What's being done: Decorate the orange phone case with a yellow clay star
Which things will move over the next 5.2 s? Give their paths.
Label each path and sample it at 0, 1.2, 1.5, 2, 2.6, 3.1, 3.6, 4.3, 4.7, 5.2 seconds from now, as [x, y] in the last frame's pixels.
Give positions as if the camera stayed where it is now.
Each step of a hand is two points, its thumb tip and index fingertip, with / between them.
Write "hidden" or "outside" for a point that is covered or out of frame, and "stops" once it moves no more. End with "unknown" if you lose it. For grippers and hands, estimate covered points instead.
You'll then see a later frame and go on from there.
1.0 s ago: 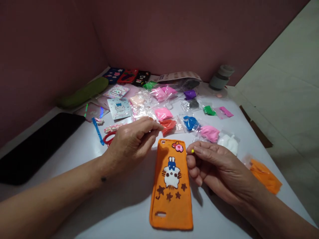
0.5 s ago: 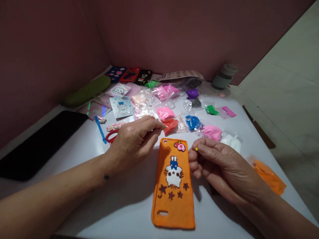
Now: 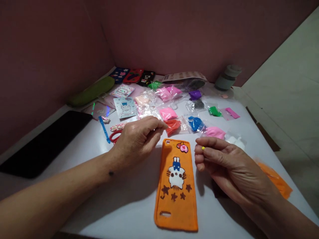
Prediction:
small yellow clay piece: [203, 148] [208, 146] [207, 146] [204, 151] [208, 150] [206, 151] [206, 149] [210, 150] [203, 152] [206, 153]
right hand: [200, 149]/[199, 142] [207, 141]/[203, 149] [205, 140]/[200, 149] [201, 151]/[201, 154] [204, 143]/[203, 155] [204, 148]/[203, 154] [204, 142]/[198, 150] [209, 141]/[204, 156] [203, 152]/[198, 148] [201, 154]/[204, 151]

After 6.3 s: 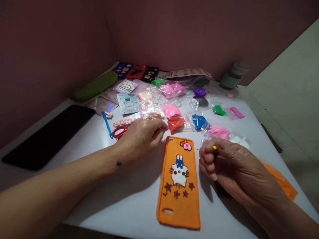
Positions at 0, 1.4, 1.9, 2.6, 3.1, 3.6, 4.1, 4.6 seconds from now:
small yellow clay piece: [215, 147] [213, 152] [213, 150] [214, 147] [215, 149] [210, 150] [288, 156] outside
left hand: [161, 129]/[167, 133] [161, 129]/[167, 132] [161, 130]/[167, 133] [162, 130]/[167, 134] [162, 130]/[167, 134] [162, 130]/[168, 134] [159, 124]/[165, 128] [179, 120]/[180, 122]
right hand: [213, 141]/[207, 151] [207, 157]/[212, 149] [209, 151]/[211, 147] [212, 141]/[205, 149] [211, 142]/[210, 153] [210, 148]/[205, 147] [272, 152]/[269, 147] outside

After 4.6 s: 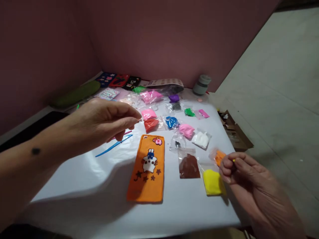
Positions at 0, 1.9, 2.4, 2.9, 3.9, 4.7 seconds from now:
small yellow clay piece: [234, 161] hidden hidden hidden [218, 174] [199, 152]
bag of yellow clay: [213, 181] [243, 211] [233, 205] [231, 206] [227, 199] [213, 175]
left hand: [138, 120]/[143, 121] outside/[241, 206] [215, 193]/[220, 203] [218, 191]/[216, 208] [224, 169]/[213, 178] [197, 151]/[203, 159]

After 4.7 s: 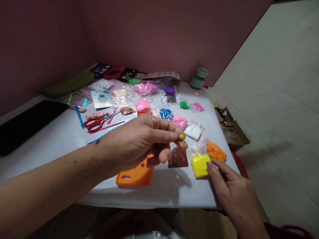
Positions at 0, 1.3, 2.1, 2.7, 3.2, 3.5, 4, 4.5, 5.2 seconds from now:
small yellow clay piece: [182, 137] hidden [172, 152] [161, 149] hidden hidden hidden hidden hidden
left hand: [181, 136]/[186, 143] [174, 182]/[189, 173] [173, 152]/[176, 163] [163, 143]/[160, 160] [158, 145]/[151, 153] [151, 146]/[151, 134] [143, 145]/[151, 131] [135, 120]/[137, 120] [125, 116]/[127, 112]
right hand: [209, 166]/[208, 161] [203, 148]/[174, 143] [197, 158]/[178, 149] [193, 159]/[175, 149] [187, 155]/[170, 147] [185, 153]/[168, 147] [184, 146]/[168, 140] [166, 115]/[154, 113] [165, 113]/[162, 108]

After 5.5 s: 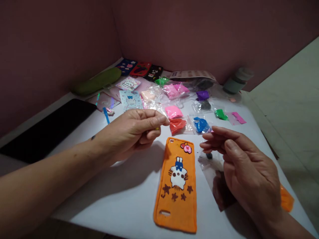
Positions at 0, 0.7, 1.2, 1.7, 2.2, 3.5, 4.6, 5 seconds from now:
small yellow clay piece: [159, 127] [166, 137] hidden hidden hidden [181, 160] hidden hidden
left hand: [170, 120]/[169, 127] [171, 133]/[177, 135] [175, 137]/[171, 141] [176, 136]/[178, 144] [177, 147]/[181, 146] [187, 163]/[179, 159] [165, 122]/[155, 139] [166, 122]/[156, 139]
right hand: [224, 138]/[218, 129] [220, 141]/[215, 131] [224, 143]/[212, 133] [222, 145]/[211, 133] [222, 146]/[211, 135] [178, 158]/[176, 168] [175, 151]/[170, 148] [177, 154]/[172, 148]

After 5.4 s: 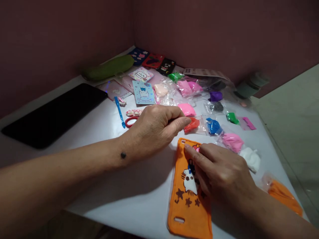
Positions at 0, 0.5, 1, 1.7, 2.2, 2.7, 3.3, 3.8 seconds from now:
orange phone case: [190, 189] [190, 189] [188, 183] [190, 177] [190, 179] [189, 180] [189, 182] [189, 183]
left hand: [189, 119]/[177, 135] [178, 143]/[177, 144] [179, 136]/[177, 143] [193, 139]/[184, 140] [195, 139]/[184, 144] [197, 146]/[192, 140] [194, 147]/[194, 133] [194, 150]/[196, 133]
right hand: [196, 157]/[186, 149] [214, 158]/[205, 145] [203, 151]/[199, 150] [201, 158]/[191, 133] [203, 160]/[193, 133] [203, 163]/[193, 137] [203, 164]/[194, 135] [204, 166]/[195, 138]

